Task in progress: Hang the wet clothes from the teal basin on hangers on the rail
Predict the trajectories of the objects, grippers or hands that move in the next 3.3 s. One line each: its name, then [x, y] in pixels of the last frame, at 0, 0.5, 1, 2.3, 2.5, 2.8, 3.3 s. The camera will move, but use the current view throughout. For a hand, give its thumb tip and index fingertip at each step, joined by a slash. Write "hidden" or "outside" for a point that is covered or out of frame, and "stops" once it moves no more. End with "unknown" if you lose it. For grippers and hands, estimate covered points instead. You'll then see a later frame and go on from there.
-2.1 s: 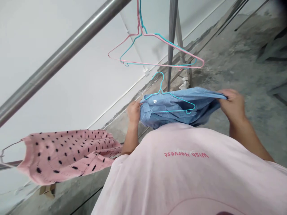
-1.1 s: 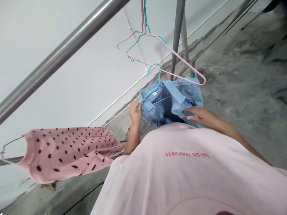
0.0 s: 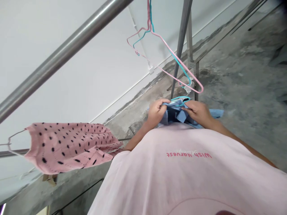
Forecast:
blue checked shirt: [179, 115] [178, 114] [156, 115] [99, 123] [98, 126] [106, 133] hidden
teal hanger: [176, 102] [179, 103] [144, 98] [25, 120] [25, 114] [46, 118] hidden
left hand: [165, 104]/[170, 102] [156, 108]/[156, 104] [116, 103]/[118, 98] [55, 131]/[50, 127] [50, 127]/[48, 126] [62, 124]/[60, 125] unknown
right hand: [183, 107]/[185, 110] [184, 107]/[186, 109] [175, 123]/[179, 123] unknown

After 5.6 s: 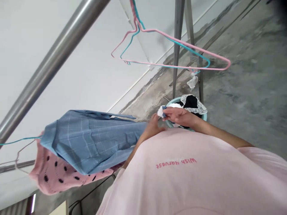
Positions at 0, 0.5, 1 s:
white top with blue trim: [168, 112] [154, 106] [151, 105]
left hand: [166, 127]/[163, 116] [138, 97]/[146, 91] [147, 100]/[146, 91]
right hand: [175, 120]/[163, 111] [173, 105]/[170, 97] [163, 112]/[160, 108]

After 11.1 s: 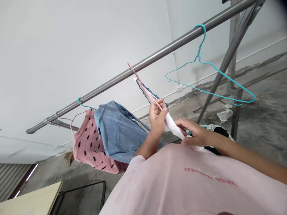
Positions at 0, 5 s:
pink hanger: [148, 91] [134, 99]
teal hanger: [206, 81] outside
white top with blue trim: [168, 119] [148, 116]
right hand: [180, 143]/[172, 131] outside

